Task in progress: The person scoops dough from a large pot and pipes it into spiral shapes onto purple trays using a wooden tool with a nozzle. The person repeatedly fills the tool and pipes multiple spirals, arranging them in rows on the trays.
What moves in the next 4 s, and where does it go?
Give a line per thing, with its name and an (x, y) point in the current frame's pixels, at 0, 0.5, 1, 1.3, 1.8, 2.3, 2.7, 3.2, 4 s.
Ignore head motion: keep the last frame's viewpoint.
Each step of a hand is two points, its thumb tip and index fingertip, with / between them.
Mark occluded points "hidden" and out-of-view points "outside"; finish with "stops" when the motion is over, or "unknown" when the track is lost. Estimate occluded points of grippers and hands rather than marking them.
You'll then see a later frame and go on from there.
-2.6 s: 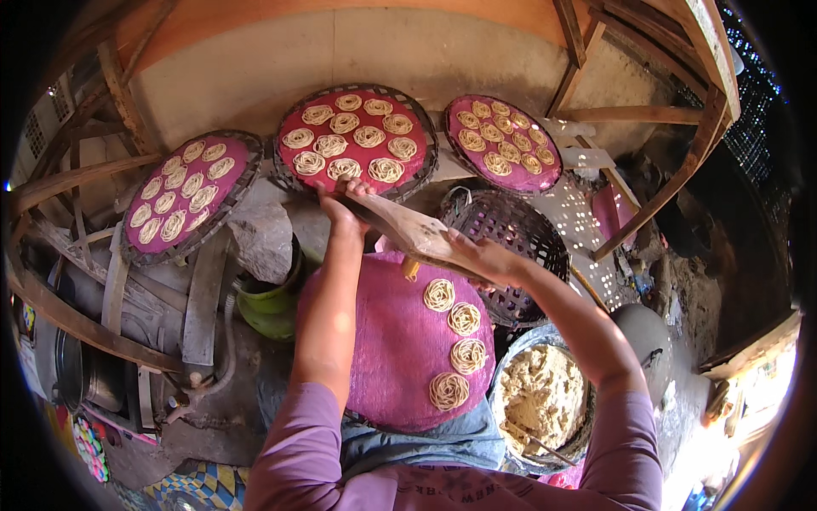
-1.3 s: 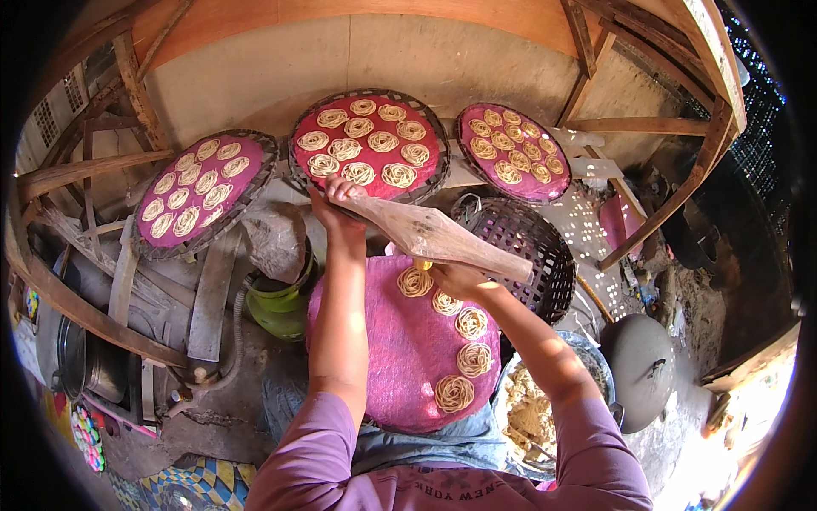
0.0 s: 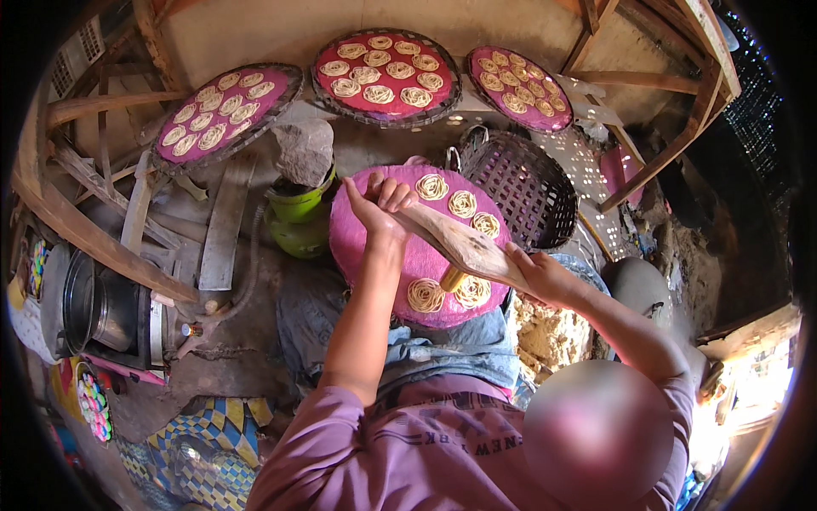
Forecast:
wooden press handle with white plunger: (460, 243) (454, 258) (440, 252) (416, 262) (313, 379) (320, 377) (321, 375) (320, 375) (328, 368)
wooden press handle with brass nozzle barrel: (454, 271) (443, 288) (430, 282) (409, 290) (303, 344) (310, 340) (309, 339) (307, 340) (315, 334)
left hand: (340, 175)/(373, 191) (322, 182)/(347, 192) (300, 179)/(323, 193) (249, 172)/(272, 191) (113, 299)/(156, 333) (121, 294)/(164, 330) (118, 297)/(166, 332) (116, 296)/(167, 334) (124, 283)/(177, 326)
right hand: (510, 249)/(518, 293) (476, 276)/(442, 294) (471, 275)/(446, 299) (450, 304)/(437, 296) (437, 337)/(427, 324) (444, 315)/(441, 306) (440, 340)/(432, 330) (449, 309)/(440, 300) (453, 287)/(439, 271)

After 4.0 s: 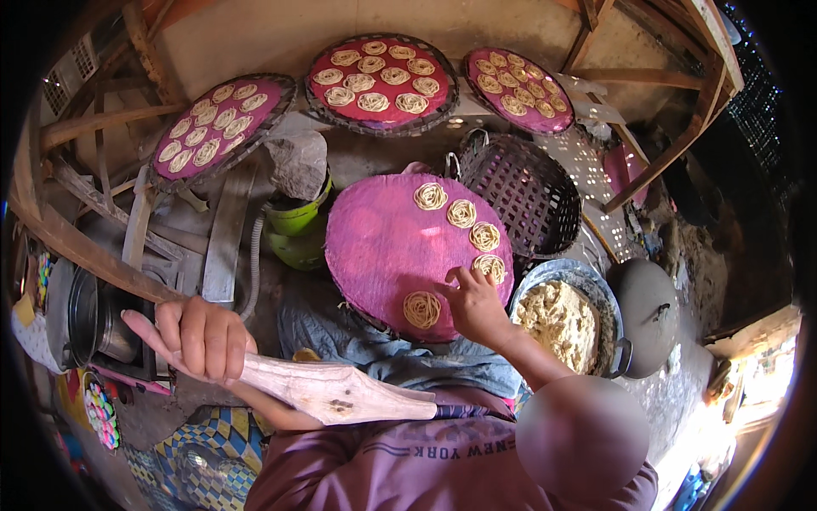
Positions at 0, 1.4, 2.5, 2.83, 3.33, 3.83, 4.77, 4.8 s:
wooden press handle with white plunger: (322, 390) (641, 358) (574, 336) (599, 330) (597, 230) (553, 207) (583, 237) (579, 236)
wooden press handle with brass nozzle barrel: (308, 356) (550, 337) (578, 289) (606, 273) (612, 292) (604, 247) (637, 267) (637, 263)
flat dough spatula: hidden (578, 372) (527, 385) (519, 396) (609, 357) (609, 303) (603, 312) (602, 313)
left hand: (121, 310)/(173, 351) (541, 340)/(542, 338) (579, 315)/(599, 308) (614, 308)/(622, 290) (619, 299)/(629, 282) (612, 263)/(615, 242) (647, 276)/(649, 260) (647, 272)/(648, 258)
right hand: (452, 299)/(438, 284) (668, 311)/(670, 309) (559, 400)/(552, 392) (552, 408)/(548, 404) (656, 387)/(644, 379) (662, 362)/(668, 344) (643, 341)/(642, 334) (638, 342)/(637, 334)

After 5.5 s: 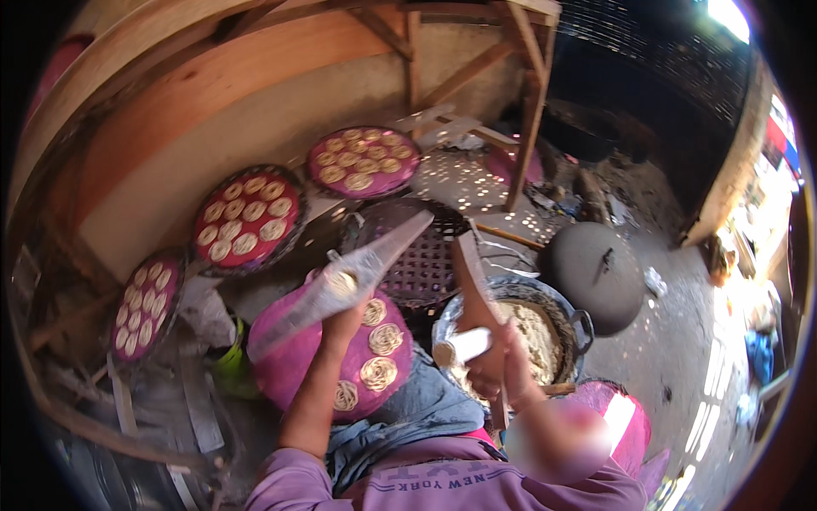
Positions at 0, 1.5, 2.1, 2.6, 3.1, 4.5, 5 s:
wooden press handle with white plunger: (483, 326) (273, 354) (300, 351) (285, 351) (318, 318) (328, 315) (316, 290)
wooden press handle with brass nozzle barrel: (341, 284) (286, 380) (297, 373) (294, 375) (326, 344) (333, 340) (321, 313)
left hand: (373, 281)/(368, 270) (193, 345)/(209, 338) (209, 344)/(216, 346) (190, 357)/(194, 361) (229, 307)/(250, 303) (224, 306)/(234, 311) (238, 283)/(253, 281)
right hand: (511, 316)/(461, 331) (306, 338)/(334, 375) (330, 313)/(331, 360) (328, 383)/(324, 380) (360, 310)/(378, 339) (355, 327)/(352, 321) (338, 287)/(369, 314)

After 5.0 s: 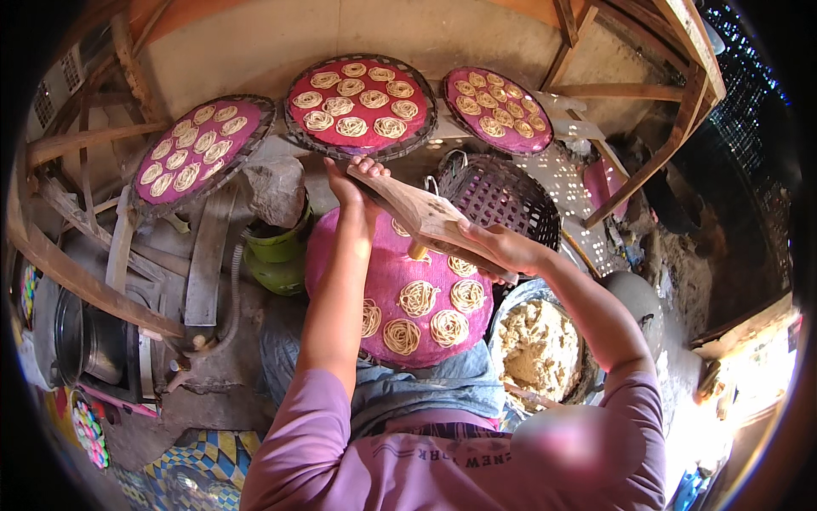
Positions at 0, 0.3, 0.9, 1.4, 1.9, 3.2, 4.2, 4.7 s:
wooden press handle with white plunger: (428, 213) (429, 214) (444, 225) (424, 203) (382, 236) (392, 233) (316, 410) (327, 401)
wooden press handle with brass nozzle barrel: (421, 240) (423, 242) (442, 249) (420, 230) (380, 264) (395, 260) hidden hidden
misshapen dough spiral: hidden hidden hidden hidden (382, 284) (382, 284) (380, 282) (526, 286)
left hand: (328, 164)/(352, 170) (329, 159)/(347, 165) (343, 177)/(355, 184) (297, 150)/(315, 161) (271, 194)/(296, 206) (273, 204)/(285, 221) (179, 331)/(238, 387) (214, 325)/(259, 371)
right hand: (465, 225)/(472, 265) (469, 230)/(482, 272) (476, 225)/(440, 248) (443, 234)/(427, 247) (417, 236)/(433, 274) (418, 240)/(400, 268) (390, 290)/(377, 271) (538, 272)/(525, 263)

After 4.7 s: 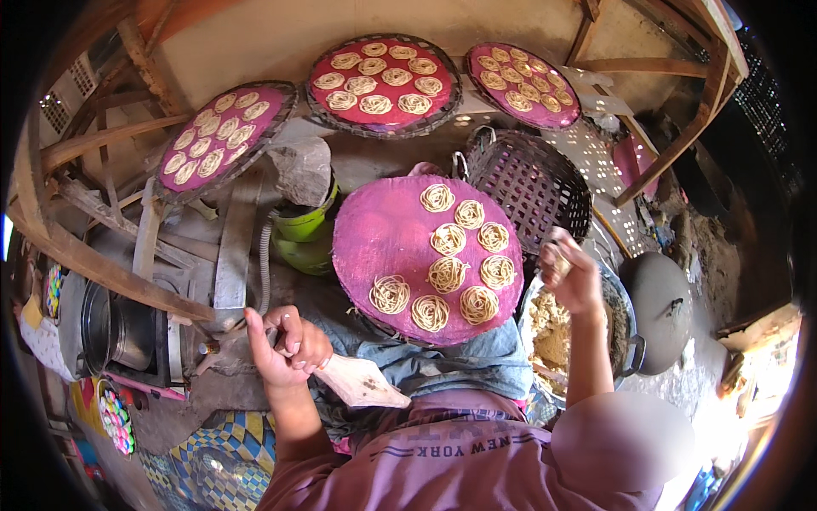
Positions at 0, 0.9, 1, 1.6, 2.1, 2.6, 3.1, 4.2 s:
wooden press handle with white plunger: (351, 378) (652, 286) (653, 286) (649, 280) (646, 280) (532, 350) (425, 403) (584, 318)
wooden press handle with brass nozzle barrel: hidden (631, 298) (632, 296) (628, 294) (623, 295) (510, 323) (368, 390) (560, 281)
left hand: (238, 303)/(283, 348) (428, 275)/(439, 274) (427, 274)/(439, 275) (426, 272)/(439, 274) (429, 261)/(443, 255) (544, 370)/(557, 357) (411, 401)/(427, 391) (560, 372)/(566, 363)
right hand: (568, 247)/(556, 239) (638, 343)/(608, 330) (641, 339)/(610, 324) (639, 338)/(608, 324) (636, 336)/(606, 332) (594, 344)/(567, 351) (469, 271)/(469, 264) (553, 344)/(574, 298)

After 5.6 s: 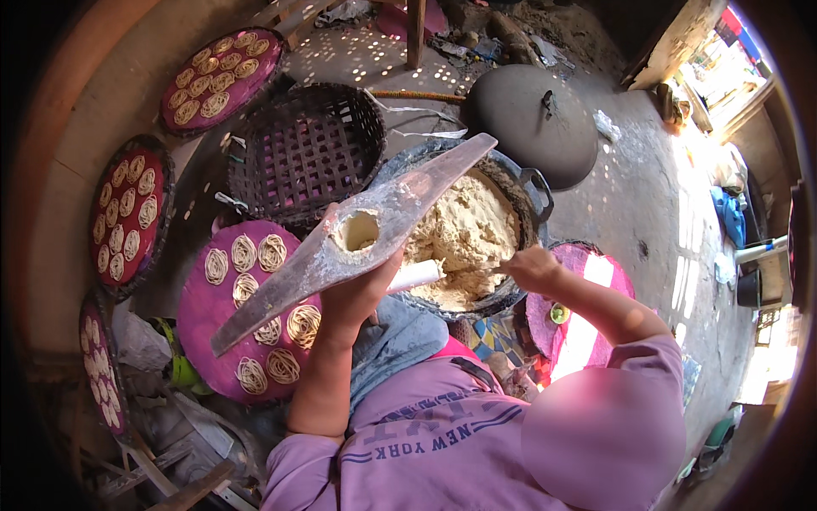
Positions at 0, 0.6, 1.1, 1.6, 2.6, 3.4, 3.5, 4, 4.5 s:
wooden press handle with white plunger: (411, 276) (341, 228) (287, 189) (257, 196) (281, 184) (211, 302) (222, 326) (175, 273) (190, 309)
wooden press handle with brass nozzle barrel: (357, 235) (352, 207) (428, 208) (375, 156) (232, 107) (255, 348) (267, 352) (172, 384) (205, 331)
flat dough spatula: (485, 271) (496, 306) (499, 198) (508, 164) (499, 284) hidden hidden hidden hidden
left hand: (403, 246)/(380, 215) (383, 225)/(363, 192) (435, 193)/(414, 171) (404, 145)/(375, 128) (296, 111)/(273, 79) (306, 364)/(289, 321) (319, 367)/(304, 325) (90, 397)/(77, 312) (136, 339)/(136, 319)
right hand: (519, 270)/(495, 268) (522, 307)/(520, 307) (544, 217)/(529, 199) (580, 219)/(570, 188) (474, 254)/(479, 228) (289, 378)/(233, 278) (298, 385)/(243, 295) (227, 296)/(285, 349) (200, 302)/(247, 312)

